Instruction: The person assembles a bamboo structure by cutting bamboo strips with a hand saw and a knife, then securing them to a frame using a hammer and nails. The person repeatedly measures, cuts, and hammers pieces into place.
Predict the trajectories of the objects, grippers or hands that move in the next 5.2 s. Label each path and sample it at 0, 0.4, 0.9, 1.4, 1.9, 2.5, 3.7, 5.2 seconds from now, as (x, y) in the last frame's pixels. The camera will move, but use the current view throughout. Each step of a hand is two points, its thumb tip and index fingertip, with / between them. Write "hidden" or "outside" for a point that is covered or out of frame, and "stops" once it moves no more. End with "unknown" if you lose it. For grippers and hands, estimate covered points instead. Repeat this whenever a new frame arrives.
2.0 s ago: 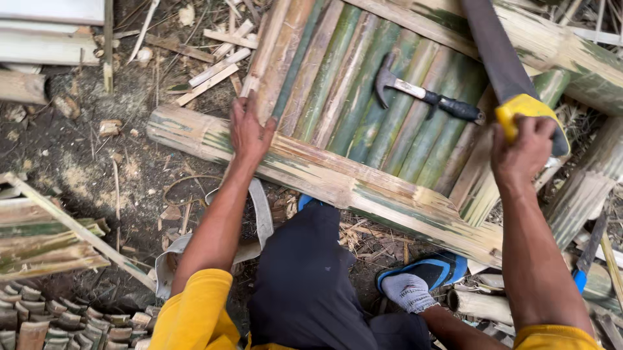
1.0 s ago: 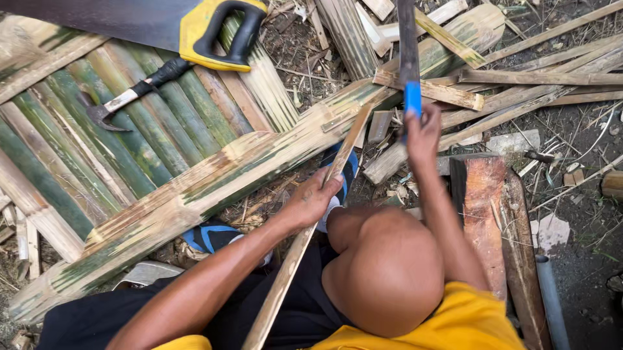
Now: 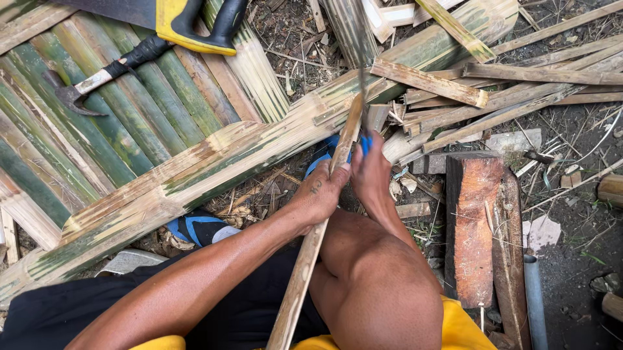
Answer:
machete with blue handle: (362, 78) (388, 81) (386, 78) (397, 77) (393, 72) (354, 78) (381, 84) (115, 231)
long tan bamboo strip: (317, 222) (311, 223) (293, 225) (283, 224) (271, 229) (276, 199) (6, 178) hidden
left hand: (346, 163)/(340, 167) (341, 161)/(337, 165) (332, 169)/(315, 161) (329, 175)/(313, 162) (323, 183)/(305, 160) (307, 179)/(296, 145) (48, 194)/outside unknown
right hand: (360, 147)/(373, 132) (371, 153)/(377, 142) (373, 150)/(377, 143) (381, 144)/(383, 141) (379, 141)/(383, 139) (365, 141)/(370, 139) (398, 125)/(415, 117) (155, 221)/(146, 212)

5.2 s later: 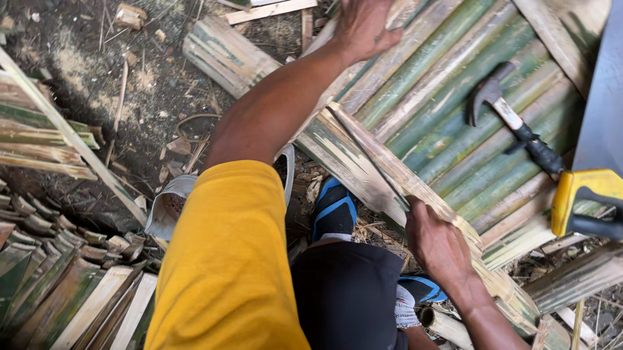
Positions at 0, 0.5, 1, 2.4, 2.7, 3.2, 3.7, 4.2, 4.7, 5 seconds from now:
machete with blue handle: (375, 165) (362, 156) (429, 210) outside outside outside outside (542, 349) (535, 347) outside
long tan bamboo strip: hidden hidden (342, 81) (473, 335) (481, 349) outside outside (491, 343) (558, 311) (574, 308)
right hand: (410, 219)/(413, 203) (392, 197)/(401, 193) (470, 267)/(472, 263) outside outside outside outside outside outside outside

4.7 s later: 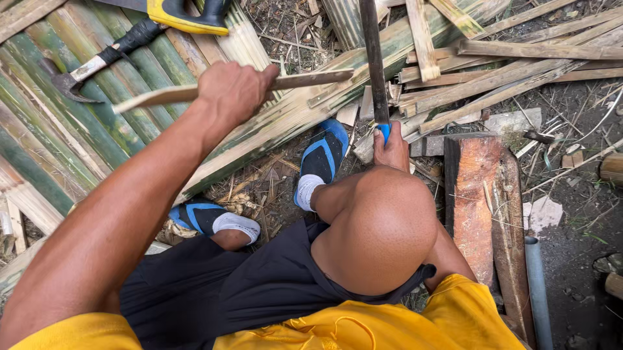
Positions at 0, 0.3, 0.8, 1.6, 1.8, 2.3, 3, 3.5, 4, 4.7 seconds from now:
machete with blue handle: (376, 66) (374, 62) (346, 57) (366, 52) (334, 55) (387, 45) (387, 53) (338, 59) (353, 58) (332, 64)
long tan bamboo strip: (234, 87) (242, 64) (252, 53) (261, 63) (251, 61) (242, 60) (228, 78) (235, 77) (234, 84) (246, 76)
left hand: (264, 80)/(264, 77) (287, 64)/(286, 59) (292, 74)/(287, 61) (297, 84)/(285, 75) (298, 86)/(287, 75) (288, 80)/(282, 67) (279, 76)/(285, 72) (282, 77)/(287, 71) (281, 84)/(287, 71) (284, 91)/(280, 80)
right hand: (378, 131)/(386, 128) (381, 124)/(391, 116) (374, 105)/(379, 99) (383, 107)/(392, 96) (366, 106)/(377, 104) (379, 92)/(385, 84) (382, 100)/(392, 88) (359, 106)/(369, 96) (369, 105)/(375, 102) (367, 110)/(373, 105)

